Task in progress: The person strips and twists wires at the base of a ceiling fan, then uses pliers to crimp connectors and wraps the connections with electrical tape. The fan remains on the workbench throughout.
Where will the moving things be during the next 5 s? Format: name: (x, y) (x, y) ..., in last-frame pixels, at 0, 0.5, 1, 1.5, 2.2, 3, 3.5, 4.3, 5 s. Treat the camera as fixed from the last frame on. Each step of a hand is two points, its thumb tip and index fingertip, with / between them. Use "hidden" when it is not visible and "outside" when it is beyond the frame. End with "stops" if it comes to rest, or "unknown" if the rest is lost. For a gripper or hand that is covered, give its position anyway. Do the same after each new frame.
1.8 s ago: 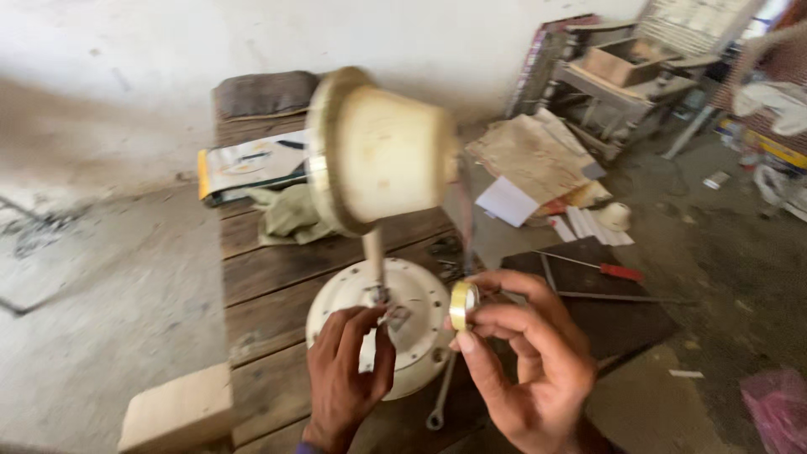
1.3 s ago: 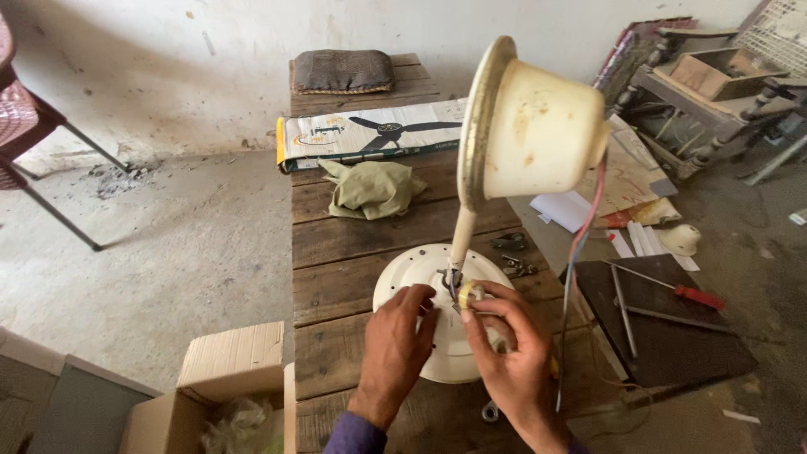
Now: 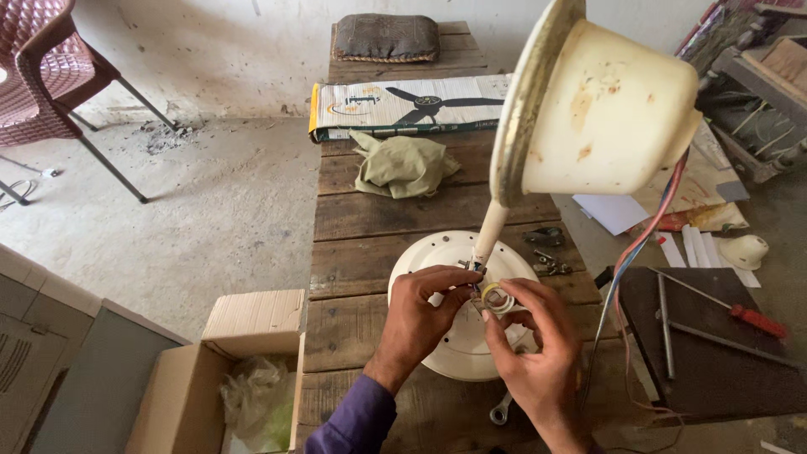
small roll of yellow electrical tape: (497, 298) (498, 291) (498, 291) (499, 290) (498, 283) (488, 280) (474, 304) (480, 307) (507, 281)
right hand: (489, 316)/(502, 280) (489, 310)/(504, 275) (491, 310)/(504, 275) (492, 311)/(503, 276) (491, 304)/(502, 270) (499, 285)/(499, 267) (478, 312)/(466, 294) (471, 335)/(480, 314) (499, 308)/(505, 288)

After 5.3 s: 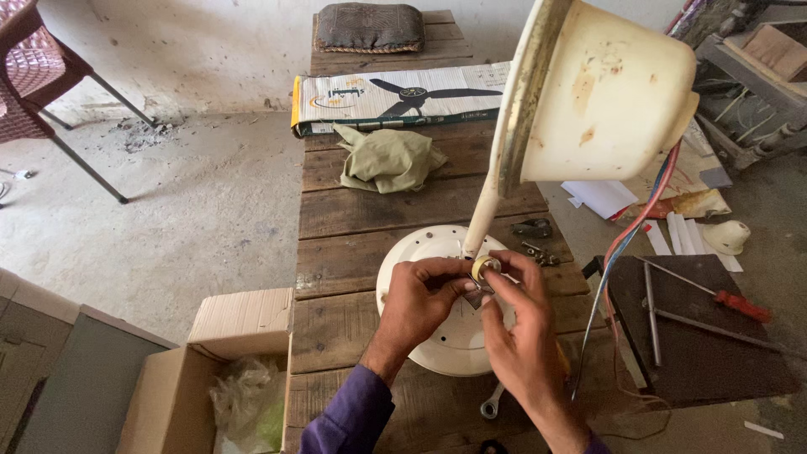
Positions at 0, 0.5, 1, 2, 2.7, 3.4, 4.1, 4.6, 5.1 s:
small roll of yellow electrical tape: (485, 269) (472, 277) (468, 299) (475, 303) (480, 296) (490, 265) (498, 287) (509, 276) (498, 268)
left hand: (473, 284)/(475, 267) (464, 281)/(472, 266) (469, 279)/(473, 271) (465, 279)/(479, 268) (462, 280)/(477, 262) (475, 282)/(482, 269) (476, 280)/(484, 269) (488, 289)/(486, 273) (489, 289)/(491, 279)
right hand: (485, 298)/(479, 271) (463, 301)/(470, 286) (456, 341)/(473, 305) (470, 326)/(469, 312) (510, 324)/(487, 295) (499, 299)/(485, 271) (505, 308)/(513, 296) (511, 297)/(509, 280) (505, 286)/(494, 278)

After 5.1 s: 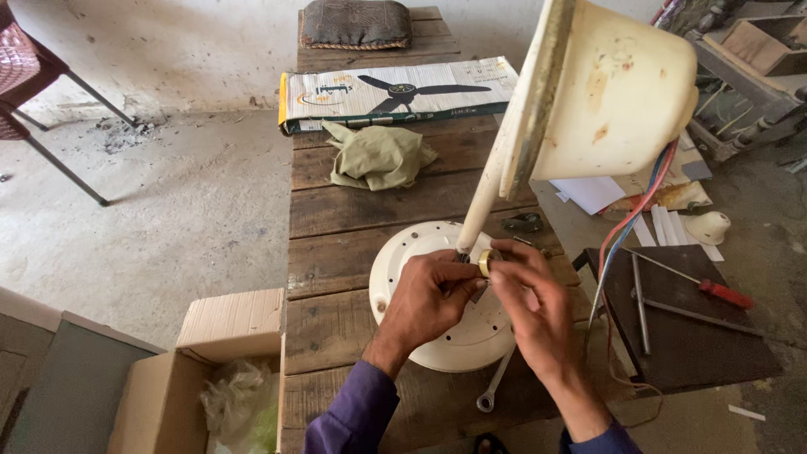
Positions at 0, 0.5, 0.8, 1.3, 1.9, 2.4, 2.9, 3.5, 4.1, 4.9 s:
small roll of yellow electrical tape: (489, 262) (507, 272) (494, 285) (497, 280) (506, 277) (508, 283) (504, 294) (505, 323) (494, 354) (527, 319)
left hand: (481, 284)/(483, 273) (478, 274)/(478, 271) (475, 273)/(476, 271) (477, 277)/(479, 271) (488, 299)/(492, 267) (480, 293)/(485, 285) (478, 292)/(470, 290) (471, 285)/(472, 285) (485, 283)/(476, 281) (483, 282)/(480, 277)
right hand: (497, 281)/(486, 273) (505, 291)/(503, 281) (504, 291)/(493, 295) (496, 306)/(501, 289) (497, 298)/(508, 273) (495, 294)/(501, 268) (484, 287)/(500, 278) (483, 311)/(491, 310) (469, 344)/(472, 348) (509, 296)/(500, 304)

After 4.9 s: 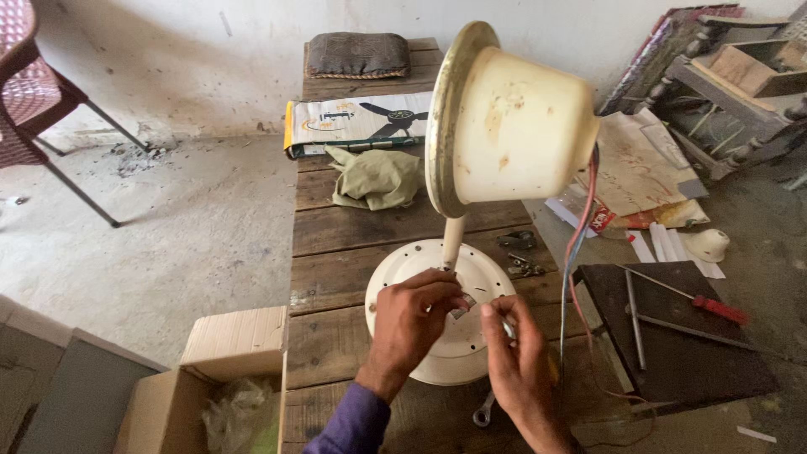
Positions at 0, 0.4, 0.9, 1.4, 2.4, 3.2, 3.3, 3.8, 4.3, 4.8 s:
small roll of yellow electrical tape: (508, 330) (513, 326) (485, 310) hidden hidden hidden hidden hidden hidden (503, 304)
left hand: (465, 295)/(463, 290) (464, 304)/(458, 293) (450, 309)/(447, 283) (443, 311)/(449, 278) (425, 286)/(428, 278) (449, 301)/(454, 290) (448, 302)/(456, 292) (450, 300)/(456, 288) (451, 302)/(457, 290) (457, 311)/(457, 287)
right hand: (490, 308)/(484, 317) (496, 302)/(489, 312) (483, 327)/(478, 300) (484, 311)/(492, 317) (463, 303)/(459, 297) (470, 301)/(468, 297) (470, 300)/(466, 298) (473, 310)/(473, 291) (474, 299)/(475, 290) (513, 296)/(505, 286)

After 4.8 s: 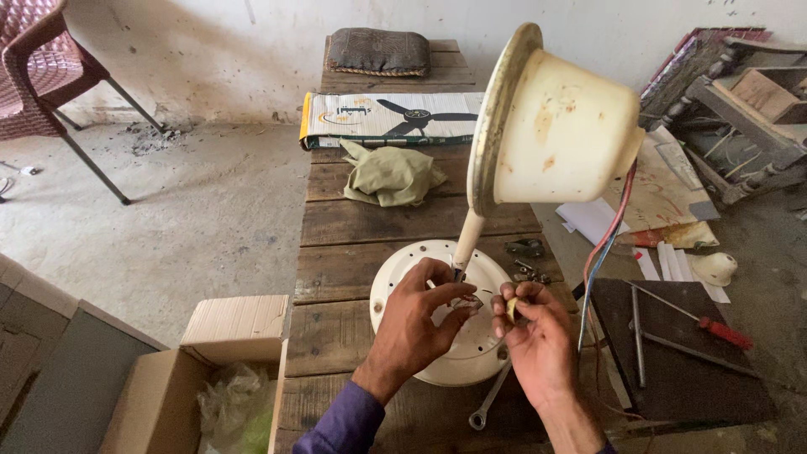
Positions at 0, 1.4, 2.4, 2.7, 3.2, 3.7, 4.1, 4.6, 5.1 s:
small roll of yellow electrical tape: (513, 309) (482, 303) (481, 302) (484, 303) (511, 293) (496, 301) (476, 305) stops
left hand: (467, 313)/(469, 289) (469, 306)/(468, 290) (456, 300)/(460, 292) (456, 298)/(461, 298) (470, 307)/(465, 293) (460, 302)/(463, 289) stops
right hand: (524, 302)/(516, 292) (487, 319)/(494, 301) (485, 323)/(478, 303) (498, 313)/(495, 295) (515, 307)/(515, 286) (494, 309)/(502, 300) (473, 319)/(481, 307) stops

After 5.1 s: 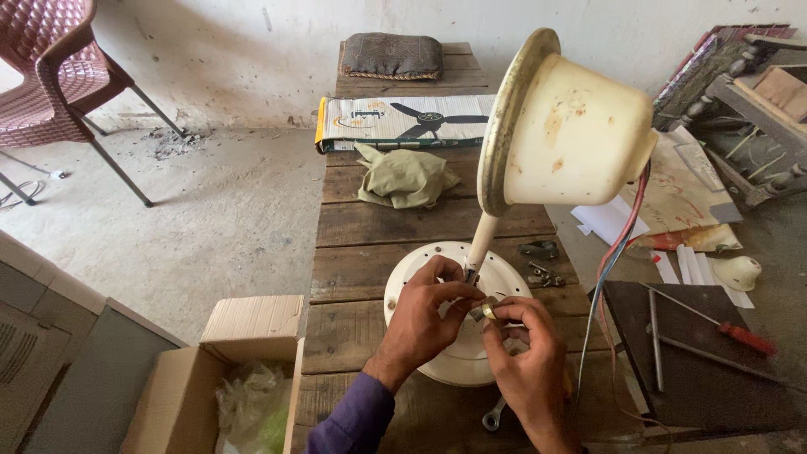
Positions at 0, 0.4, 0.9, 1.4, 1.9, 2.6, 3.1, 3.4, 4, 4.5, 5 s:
small roll of yellow electrical tape: (489, 310) (490, 316) (493, 305) (496, 289) (491, 297) (488, 295) (488, 295) (486, 292) (477, 307) (480, 305) hidden
right hand: (488, 322)/(496, 312) (485, 328)/(495, 328) (494, 324)/(495, 310) (499, 295)/(503, 296) (499, 306)/(499, 289) (490, 315)/(493, 294) (472, 336)/(479, 305) (479, 320)/(486, 299) (490, 306)/(484, 292) (487, 313)/(483, 297) (483, 305)/(482, 291)

